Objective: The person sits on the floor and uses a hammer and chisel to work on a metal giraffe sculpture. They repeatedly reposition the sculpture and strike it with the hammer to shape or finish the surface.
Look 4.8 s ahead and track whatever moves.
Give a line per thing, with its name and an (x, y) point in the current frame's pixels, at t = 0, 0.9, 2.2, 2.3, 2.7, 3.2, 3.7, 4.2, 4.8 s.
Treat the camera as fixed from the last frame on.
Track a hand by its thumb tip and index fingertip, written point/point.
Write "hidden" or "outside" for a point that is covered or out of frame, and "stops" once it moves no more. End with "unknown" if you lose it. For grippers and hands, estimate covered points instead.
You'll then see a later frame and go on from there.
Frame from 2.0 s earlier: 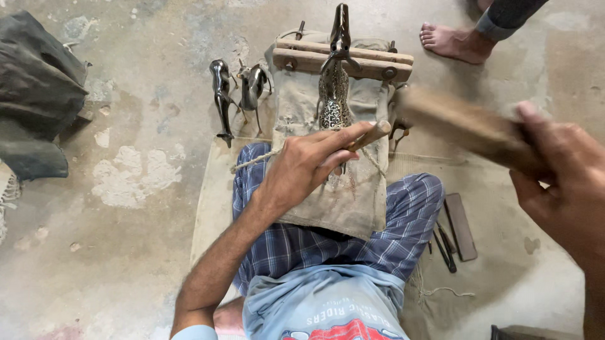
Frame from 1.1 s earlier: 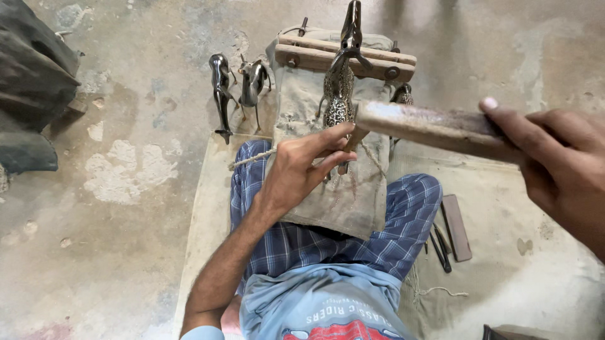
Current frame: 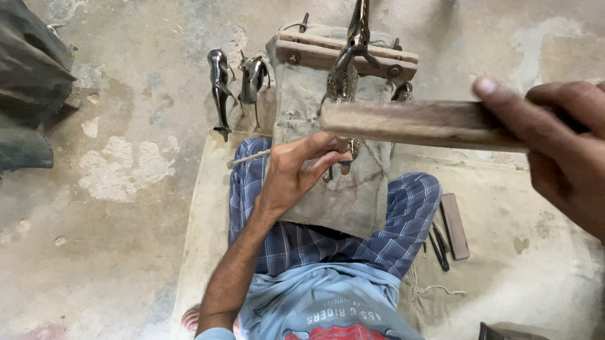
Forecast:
wooden stick mallet: (454, 126) (427, 136) (407, 272) (404, 270) (404, 270) (404, 270) (404, 270) (404, 270) (376, 255)
small chisel: (344, 146) hidden (232, 147) (245, 155) (310, 160) (313, 171) (320, 180) (296, 148) (341, 142)
patterned metal giraffe sculpture: (342, 93) (342, 93) (342, 93) (342, 93) (342, 93) (358, 91) (333, 118) (346, 123) (346, 123)
twine rope: (263, 153) (263, 153) (263, 153) (263, 153) (263, 153) (263, 153) (263, 153) (330, 152) (337, 172)
left hand: (341, 157)/(338, 132) (330, 161)/(325, 148) (253, 150)/(249, 145) (269, 152)/(265, 146) (325, 166)/(327, 153) (319, 175)/(324, 159) (324, 190)/(322, 178) (304, 157)/(298, 139) (342, 164)/(340, 128)
right hand: (530, 132)/(485, 89) (509, 139)/(468, 94) (392, 261)/(401, 255) (407, 215)/(410, 208) (339, 12)/outside (421, 15)/outside (371, 83)/(373, 65) (379, 172)/(372, 162) (361, 258)/(371, 234)

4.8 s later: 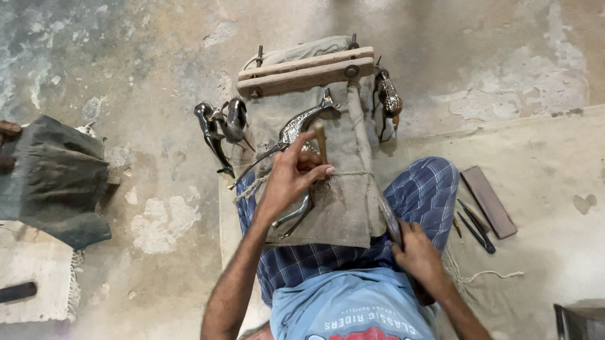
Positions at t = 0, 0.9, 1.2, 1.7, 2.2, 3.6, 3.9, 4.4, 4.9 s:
wooden stick mallet: (402, 244) (428, 166) (421, 148) (417, 152) (418, 158) (414, 162) stops
small chisel: (321, 147) (339, 150) (339, 149) (336, 150) (336, 154) (331, 162) (332, 166) (328, 167) (325, 166)
left hand: (327, 168)/(317, 134) (331, 167)/(338, 139) (331, 168)/(337, 139) (329, 168)/(334, 140) (328, 170)/(334, 141) (326, 178)/(329, 150) (326, 182)/(330, 153) (324, 182)/(324, 153) (322, 182)/(320, 154)
right hand: (395, 246)/(401, 219) (415, 189)/(426, 171) (426, 176)/(431, 132) (434, 179)/(430, 135) (439, 179)/(432, 140) (444, 175)/(429, 147) (444, 168)/(432, 143) (445, 165)/(426, 144) (446, 165)/(430, 139)

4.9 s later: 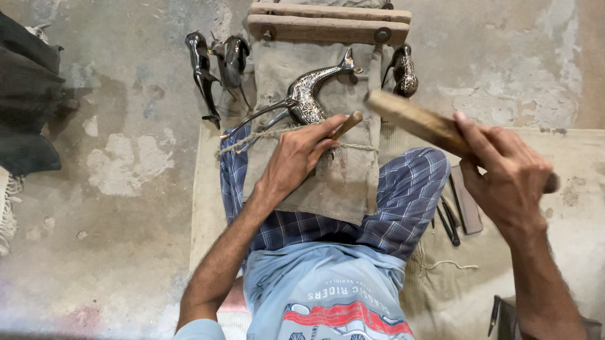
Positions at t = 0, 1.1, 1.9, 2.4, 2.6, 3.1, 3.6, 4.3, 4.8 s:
wooden stick mallet: (456, 140) (448, 116) (440, 105) (444, 111) (433, 98) (443, 102) (451, 110) stops
small chisel: (344, 127) (335, 123) (329, 121) (327, 122) (325, 123) (322, 125) (320, 125) stops
left hand: (336, 145)/(343, 113) (334, 145)/(333, 109) (329, 143)/(324, 109) (328, 144)/(321, 109) (328, 144)/(318, 112) (326, 144)/(315, 113) (321, 144)/(311, 112) (316, 145)/(308, 112) (317, 146)/(309, 113)
right hand: (465, 149)/(463, 118) (461, 151)/(468, 103) (458, 135)/(452, 85) (456, 132)/(439, 91) (457, 127)/(444, 76) (452, 127)/(432, 80) (452, 122)/(422, 93) (451, 119)/(421, 90) (451, 118)/(418, 88)

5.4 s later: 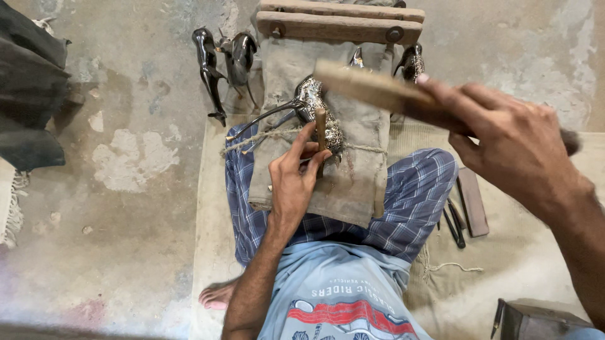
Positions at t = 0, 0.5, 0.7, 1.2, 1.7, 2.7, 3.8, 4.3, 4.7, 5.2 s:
wooden stick mallet: (444, 108) (454, 116) (452, 113) (455, 115) (456, 115) (448, 117) (435, 130) (356, 97) (353, 100) (425, 140)
small chisel: (320, 133) (320, 134) (321, 133) (320, 135) (322, 135) (325, 140) (296, 134) (301, 160) (263, 153) (343, 162)
patterned metal giraffe sculpture: (312, 107) (312, 107) (312, 107) (312, 107) (312, 107) (312, 107) (312, 107) (312, 107) (315, 124) (332, 121)
twine rope: (288, 131) (288, 131) (288, 131) (288, 131) (288, 131) (288, 131) (288, 131) (288, 131) (288, 131) (300, 171)
left hand: (323, 154)/(313, 121) (322, 155)/(313, 122) (322, 156)/(314, 121) (322, 156)/(313, 123) (324, 157)/(313, 123) (329, 165)/(318, 128) (308, 162)/(291, 128) (315, 170)/(305, 171) (282, 166)/(281, 165) (348, 169)/(355, 160)
right hand: (450, 136)/(426, 86) (446, 133)/(418, 97) (453, 136)/(427, 88) (451, 129)/(421, 97) (454, 130)/(423, 96) (461, 142)/(442, 96) (443, 154)/(435, 108) (363, 126)/(367, 98) (367, 129)/(370, 109) (406, 188)/(409, 166)

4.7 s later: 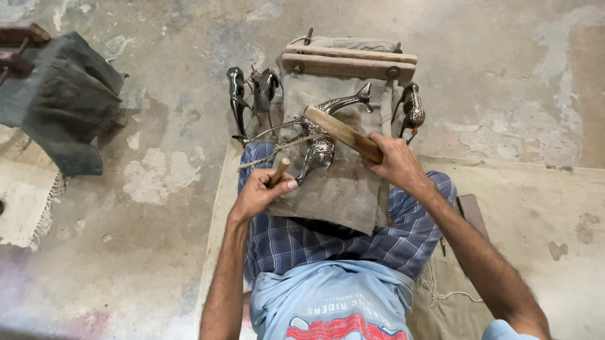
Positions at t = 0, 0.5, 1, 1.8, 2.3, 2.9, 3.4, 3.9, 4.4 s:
wooden stick mallet: (354, 140) (409, 166) (377, 180) (388, 172) (409, 196) (438, 217) (450, 154) (441, 102) (450, 123)
small chisel: (279, 174) (344, 184) (318, 185) (295, 195) (240, 152) (349, 128) (354, 133) (354, 133) (359, 135)
patterned metal giraffe sculpture: (320, 138) (331, 134) (333, 137) (346, 136) stops
twine rope: (301, 142) (307, 172) (333, 185) (319, 193) (312, 189) (314, 199) stops
left hand: (294, 184)/(293, 186) (348, 189)/(354, 184) (317, 193)/(325, 178) (293, 203)/(296, 193) (255, 155)/(257, 154) (357, 149)/(358, 121) (352, 155)/(353, 125) (353, 154)/(354, 125) (354, 156)/(359, 128)
right hand: (366, 163)/(369, 147) (396, 205)/(398, 188) (352, 205)/(358, 187) (363, 196)/(369, 182) (383, 219)/(388, 203) (407, 238)/(413, 236) (448, 185)/(457, 156) (451, 131)/(447, 86) (459, 149)/(450, 113)

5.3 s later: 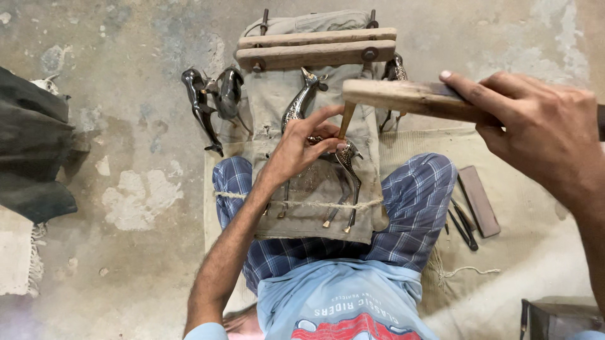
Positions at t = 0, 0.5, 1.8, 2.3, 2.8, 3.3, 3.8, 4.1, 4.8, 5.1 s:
small chisel: (346, 120) (347, 119) (348, 119) (348, 121) (350, 121) (352, 124) (353, 124) (354, 129) stops
left hand: (341, 143)/(346, 106) (341, 142)/(343, 107) (346, 147)/(345, 111) (346, 148)/(346, 113) (349, 151)/(346, 113) (349, 152)/(349, 118) (351, 154)/(350, 116) (350, 157)/(349, 119) stops
right hand: (482, 120)/(454, 82) (476, 124)/(452, 86) (476, 122)/(451, 85) (472, 123)/(447, 87) (476, 125)/(450, 89) (475, 129)/(452, 88) (477, 135)/(453, 92) (468, 131)/(461, 77) stops

